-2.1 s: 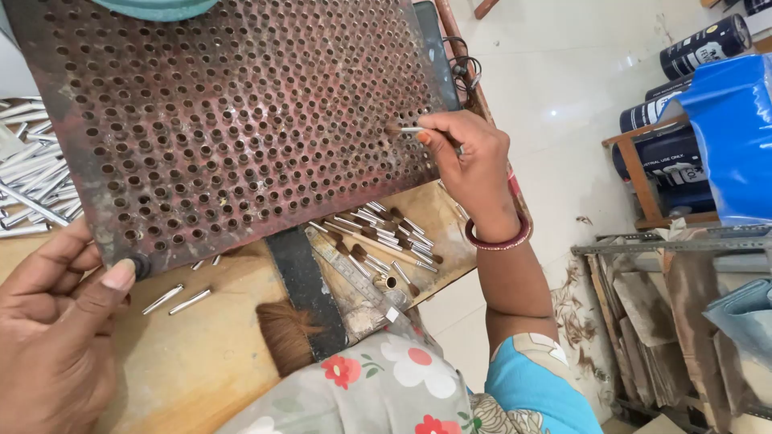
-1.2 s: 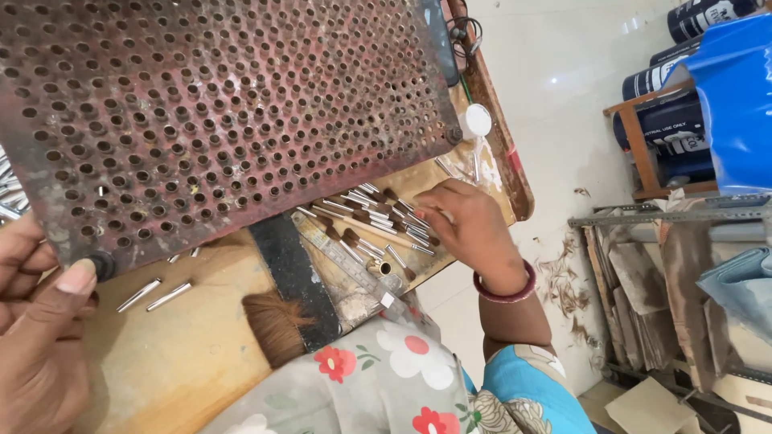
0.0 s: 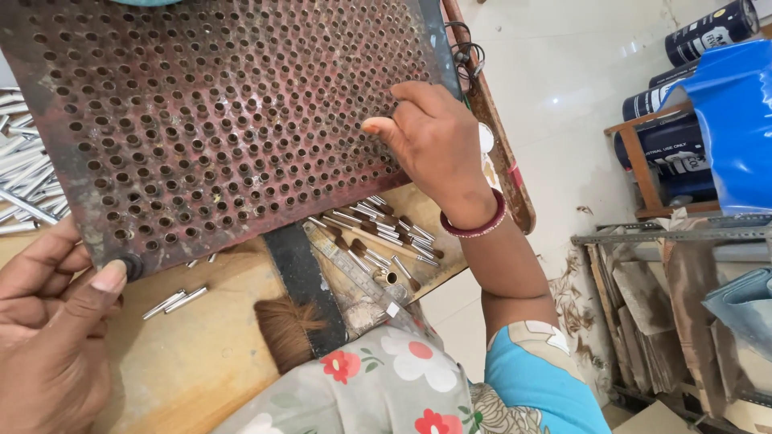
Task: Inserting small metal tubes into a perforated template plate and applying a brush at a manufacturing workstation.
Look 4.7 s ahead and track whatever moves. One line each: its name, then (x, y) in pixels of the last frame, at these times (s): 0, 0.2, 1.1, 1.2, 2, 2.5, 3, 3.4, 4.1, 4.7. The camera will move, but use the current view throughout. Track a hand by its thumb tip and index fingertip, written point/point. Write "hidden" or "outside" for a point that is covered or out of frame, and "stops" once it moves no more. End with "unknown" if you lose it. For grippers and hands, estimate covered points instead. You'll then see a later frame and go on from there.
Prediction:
metal tube with brown bristles: hidden hidden (414, 143) (392, 148) hidden hidden hidden hidden hidden hidden
metal tube with brown bristles: hidden hidden hidden hidden hidden (406, 198) (428, 162) (401, 148) hidden hidden
right hand: (368, 126)/(404, 121) (410, 147)/(420, 140) (425, 148)/(431, 143) (409, 145)/(418, 143) (391, 211)/(397, 201) (418, 207)/(416, 198) (447, 164)/(450, 157) (418, 142)/(428, 138) (392, 216)/(385, 204) (432, 179)/(427, 160)

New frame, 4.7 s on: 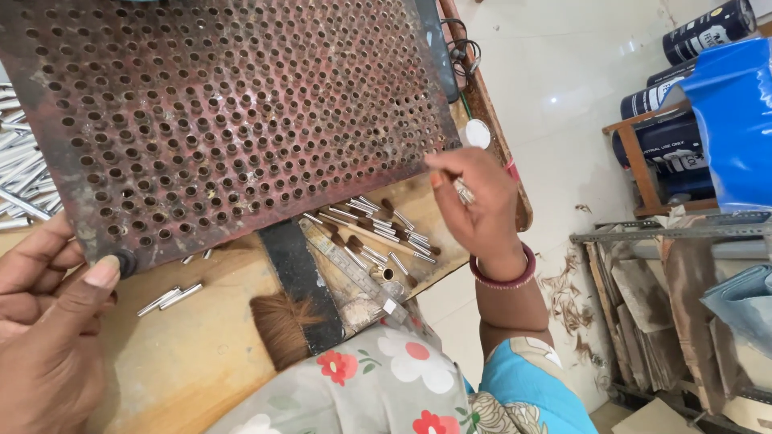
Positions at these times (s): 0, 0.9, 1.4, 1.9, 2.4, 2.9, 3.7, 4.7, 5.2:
metal tube with brown bristles: hidden (399, 211) (401, 210) (412, 127) hidden hidden hidden hidden hidden
metal tube with brown bristles: hidden hidden hidden hidden hidden hidden (440, 144) (403, 148) hidden
left hand: (110, 269)/(83, 213) (113, 267)/(83, 215) (112, 269)/(83, 232) (115, 267)/(87, 216) (116, 270)/(86, 215) (113, 269)/(86, 213) (113, 277)/(81, 223) (113, 277)/(82, 221) (106, 278)/(72, 221)
right hand: (430, 178)/(425, 159) (390, 123)/(413, 120) (419, 219)/(420, 209) (432, 126)/(442, 117) (384, 118)/(417, 116) (386, 212)/(374, 202) (438, 151)/(451, 113) (417, 138)/(429, 135) (394, 153)/(419, 142)

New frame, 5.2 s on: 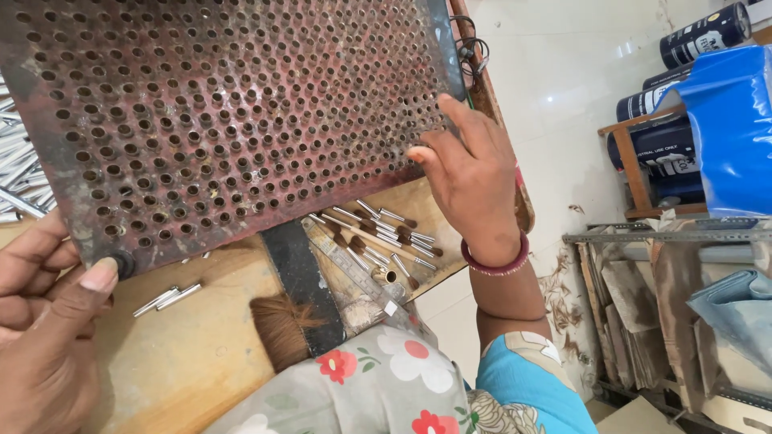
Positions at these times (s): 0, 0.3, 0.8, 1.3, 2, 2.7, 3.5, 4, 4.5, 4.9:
perforated metal template plate: (235, 92) (249, 88) (243, 89) (240, 94) (241, 95) (242, 87) (248, 94) (255, 93) (255, 87) (244, 93)
metal tube with brown bristles: hidden hidden (428, 152) (411, 158) hidden hidden hidden hidden hidden hidden
metal tube with brown bristles: hidden hidden hidden hidden hidden hidden hidden (423, 223) (473, 168) (424, 107)
left hand: (108, 270)/(73, 211) (116, 264)/(87, 218) (114, 270)/(86, 225) (111, 274)/(74, 217) (113, 269)/(78, 214) (108, 274)/(76, 220) (107, 274)/(80, 221) (85, 287)/(61, 281) (107, 276)/(80, 235) (107, 282)/(80, 244)
right hand: (406, 151)/(431, 140) (396, 222)/(398, 213) (454, 152)/(456, 140) (430, 143)/(442, 150) (388, 214)/(403, 208) (460, 164)/(465, 156) (415, 156)/(441, 149) (431, 234)/(433, 222) (463, 167)/(469, 164) (443, 103)/(449, 105)

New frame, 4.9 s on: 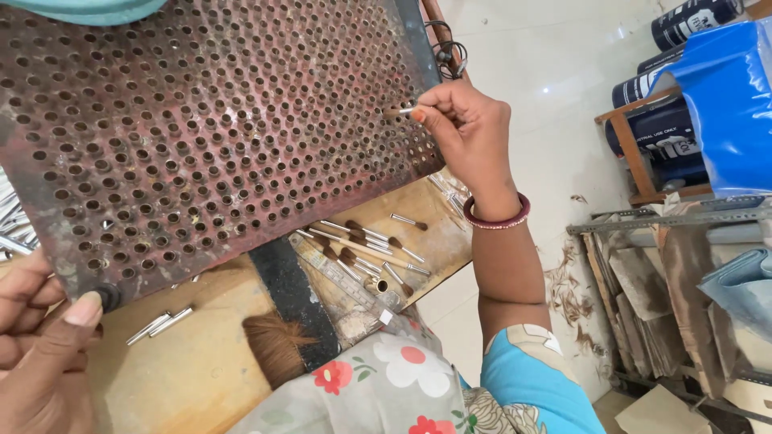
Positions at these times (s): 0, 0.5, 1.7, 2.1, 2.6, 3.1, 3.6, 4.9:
metal tube with brown bristles: (410, 222) (410, 222) (413, 109) (408, 111) hidden hidden hidden hidden
metal tube with brown bristles: (405, 250) (405, 250) (405, 250) (405, 250) (405, 250) (414, 225) (417, 106) hidden
left hand: (94, 309)/(65, 273) (94, 303)/(66, 248) (89, 310)/(58, 262) (90, 307)/(59, 254) (92, 311)/(65, 276) (86, 313)/(56, 253) (88, 310)/(63, 276) (90, 305)/(61, 255)
right hand: (419, 106)/(425, 107) (381, 92)/(423, 100) (434, 106)/(437, 100) (415, 91)/(433, 102) (426, 210)/(431, 203) (426, 238)/(431, 232) (436, 99)/(445, 100) (432, 187)/(436, 183)

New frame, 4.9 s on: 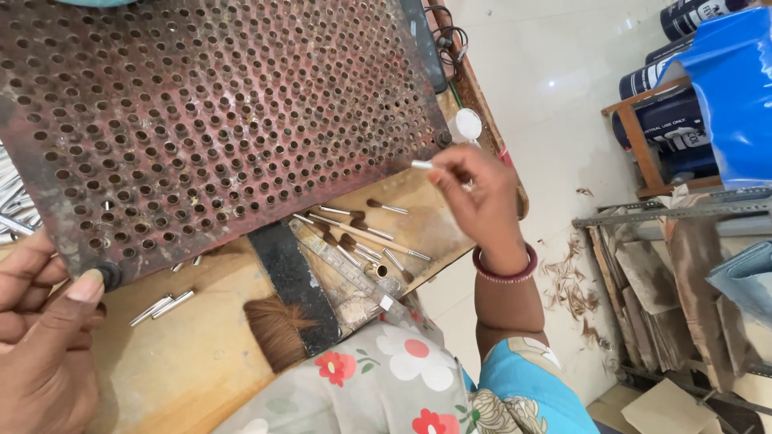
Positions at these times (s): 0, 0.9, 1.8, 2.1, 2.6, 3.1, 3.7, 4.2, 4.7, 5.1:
metal tube with brown bristles: (385, 206) (385, 206) (407, 103) (402, 104) hidden hidden hidden hidden hidden hidden
metal tube with brown bristles: (343, 212) (343, 212) (343, 212) (343, 212) (343, 212) (372, 171) (409, 118) hidden hidden hidden
metal tube with brown bristles: (373, 230) (373, 230) (373, 230) (373, 230) (373, 230) (373, 230) (373, 230) (373, 230) (366, 217) (419, 150)
left hand: (94, 283)/(64, 234) (88, 290)/(60, 238) (90, 288)/(60, 249) (95, 287)/(65, 248) (95, 284)/(64, 240) (87, 286)/(56, 247) (87, 289)/(57, 252) (81, 291)/(51, 240) (89, 276)/(66, 236) (87, 283)/(59, 250)
right hand: (430, 169)/(434, 165) (403, 83)/(435, 83) (429, 98)/(434, 94) (413, 89)/(426, 93) (359, 233)/(365, 219) (402, 202)/(381, 170) (432, 110)/(437, 108) (386, 105)/(412, 108) (387, 227)/(389, 218) (445, 160)/(442, 158)

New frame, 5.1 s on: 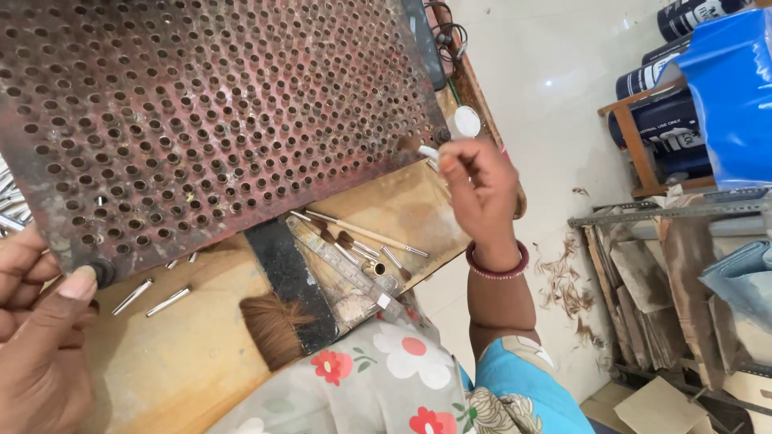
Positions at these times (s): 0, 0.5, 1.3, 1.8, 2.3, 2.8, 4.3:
perforated metal template plate: (217, 92) (209, 84) (212, 79) (211, 78) (217, 90) (228, 109) (261, 85)
metal tube with brown bristles: (422, 148) (414, 98) hidden hidden hidden hidden hidden
left hand: (86, 280)/(57, 246) (81, 278)/(48, 225) (89, 274)/(58, 235) (85, 280)/(53, 229) (85, 283)/(47, 238) (61, 277)/(22, 265) (273, 211)/(206, 124)
right hand: (448, 159)/(445, 156) (435, 86)/(443, 86) (393, 46)/(423, 77) (389, 54)/(417, 82) (436, 124)/(436, 97) (408, 276)/(412, 259) (404, 231)/(404, 225)

